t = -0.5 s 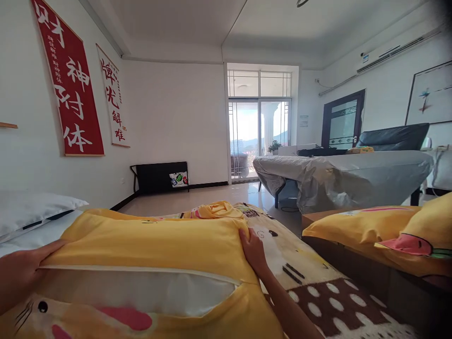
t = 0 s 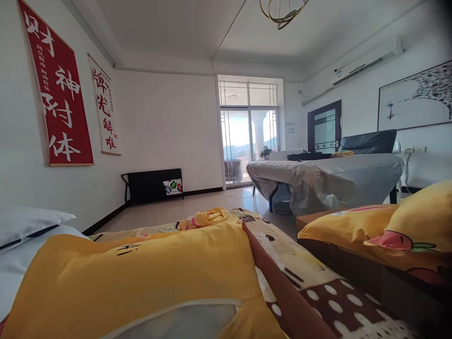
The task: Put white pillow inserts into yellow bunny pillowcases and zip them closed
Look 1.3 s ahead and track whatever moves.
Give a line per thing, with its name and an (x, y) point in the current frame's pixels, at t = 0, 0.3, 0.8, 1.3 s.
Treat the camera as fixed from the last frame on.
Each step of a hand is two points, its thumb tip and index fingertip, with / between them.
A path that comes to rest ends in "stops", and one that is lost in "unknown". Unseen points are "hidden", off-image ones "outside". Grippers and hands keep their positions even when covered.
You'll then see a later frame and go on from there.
right hand: (239, 224)/(230, 236) (229, 214)/(234, 224) (242, 213)/(243, 224) (218, 296)/(214, 288)

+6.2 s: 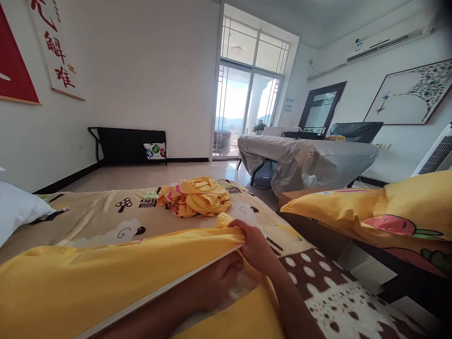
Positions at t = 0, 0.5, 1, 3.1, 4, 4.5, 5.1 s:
left hand: (235, 265)/(239, 265) (229, 267)/(237, 260) (225, 264)/(236, 252) (238, 274)/(248, 253) unknown

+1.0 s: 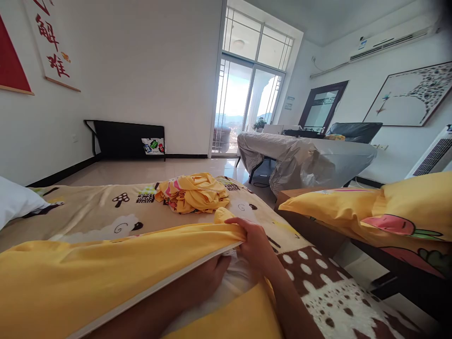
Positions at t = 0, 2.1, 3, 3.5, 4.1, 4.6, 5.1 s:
left hand: (224, 261)/(235, 249) (237, 271)/(247, 250) unknown
right hand: (240, 245)/(223, 225) (243, 244)/(233, 237) stops

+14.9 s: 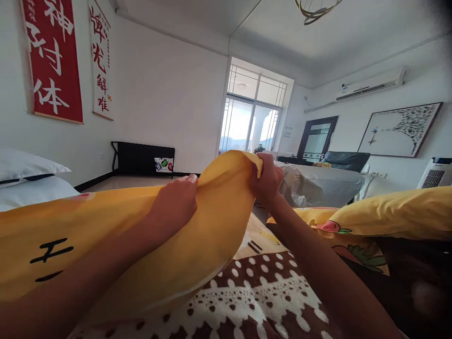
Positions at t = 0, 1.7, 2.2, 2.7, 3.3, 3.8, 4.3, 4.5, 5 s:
pillow in yellow bunny pillowcase: (134, 254) (147, 260) (124, 287) (134, 229) (138, 241) (132, 252) (125, 264) (126, 252) (119, 257)
left hand: (189, 192)/(193, 197) (228, 169)/(212, 165) (189, 207)/(176, 217) (193, 156)/(179, 157) (196, 189)/(193, 188) (192, 201)/(177, 205) (177, 210)/(174, 212) (176, 190)/(174, 197) (171, 204)/(162, 212)
right hand: (254, 164)/(252, 160) (230, 116)/(243, 138) (227, 128)/(227, 133) (231, 129)/(229, 124) (248, 143)/(257, 154) (253, 154)/(257, 163) (252, 150)/(254, 160) (257, 156)/(260, 164) (255, 163)/(259, 170)

